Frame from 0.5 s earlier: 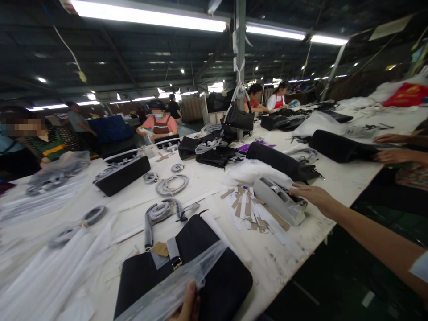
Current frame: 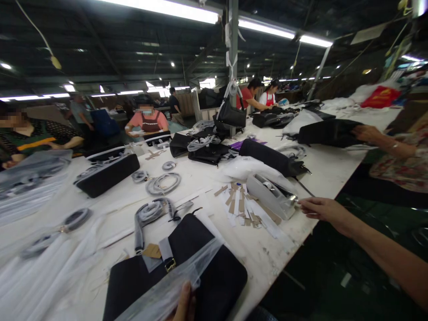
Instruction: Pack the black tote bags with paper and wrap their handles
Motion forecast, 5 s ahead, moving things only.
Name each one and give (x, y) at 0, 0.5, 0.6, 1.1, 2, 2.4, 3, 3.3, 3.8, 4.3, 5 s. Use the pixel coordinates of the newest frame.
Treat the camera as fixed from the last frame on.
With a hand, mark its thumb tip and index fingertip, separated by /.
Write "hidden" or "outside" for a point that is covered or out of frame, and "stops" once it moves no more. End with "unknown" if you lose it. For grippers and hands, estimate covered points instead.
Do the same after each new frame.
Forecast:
black tote bag with tan tag: hidden hidden (175, 288) (173, 305) (177, 298) (178, 297) (178, 303) (179, 302) (177, 303) (177, 303) (172, 307)
translucent wrapping strip: hidden hidden (163, 297) (168, 295) (170, 292) (169, 289) (168, 292) stops
right hand: (299, 201)/(297, 203) (286, 223)/(282, 221) (271, 234)/(265, 228) (220, 272)/(218, 275) (214, 304)/(196, 285) outside/(192, 302) outside/(191, 303) outside/(193, 302) outside/(197, 302) (207, 306)/(204, 288) (207, 276)/(211, 257)

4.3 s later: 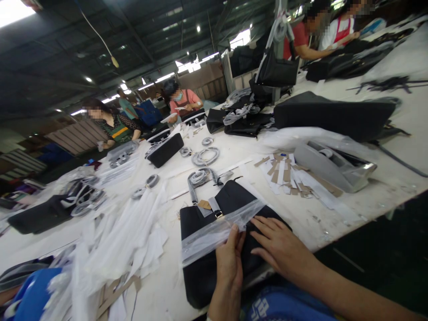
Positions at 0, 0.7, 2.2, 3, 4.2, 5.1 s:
left hand: (235, 226)/(233, 222) (235, 226)/(234, 222) (237, 228)/(233, 221) (236, 227)/(233, 222) (237, 224)/(239, 230) (236, 225)/(231, 221)
right hand: (253, 246)/(250, 234) (253, 225)/(256, 214) (254, 213)/(250, 218) (249, 229)/(254, 229) (244, 224)/(246, 228) (250, 217)/(247, 220)

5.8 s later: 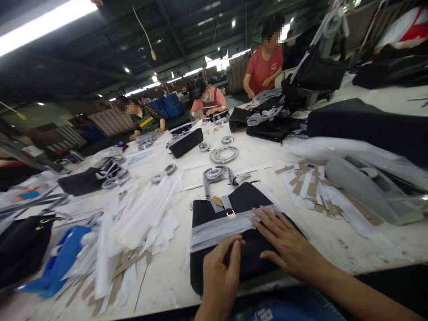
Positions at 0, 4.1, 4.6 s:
black tote bag with gold clasp: (371, 128) hidden (236, 180)

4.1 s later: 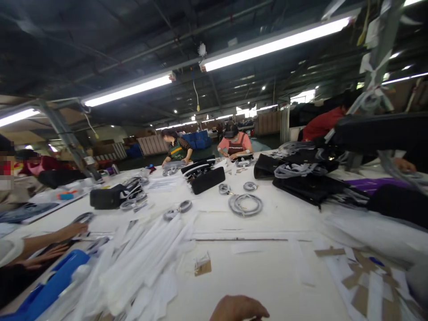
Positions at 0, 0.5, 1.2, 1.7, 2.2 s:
black tote bag with gold clasp: hidden (265, 267) outside outside outside

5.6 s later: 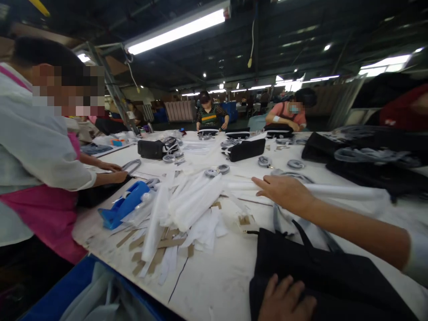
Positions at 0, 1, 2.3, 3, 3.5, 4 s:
black tote bag with gold clasp: hidden outside (330, 285) outside outside outside
white paper roll: (314, 191) (307, 279) (325, 285) (320, 282) (313, 275) hidden
right hand: (259, 190)/(255, 182) (372, 309)/(348, 285) (386, 315)/(371, 301) (418, 317)/(378, 293) (403, 309)/(365, 291) (425, 305)/(389, 293)

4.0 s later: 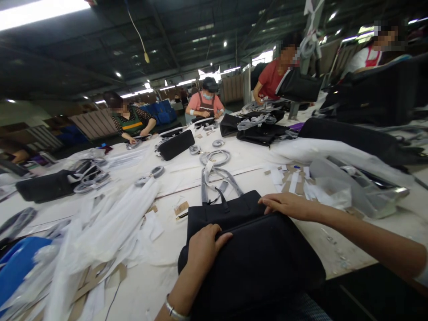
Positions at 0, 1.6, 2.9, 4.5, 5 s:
black tote bag with gold clasp: (249, 254) (248, 252) (248, 260) (241, 247) (245, 248)
right hand: (262, 202)/(258, 205) (299, 231)/(289, 219) (284, 234)/(282, 215) (273, 221)/(275, 214) unknown

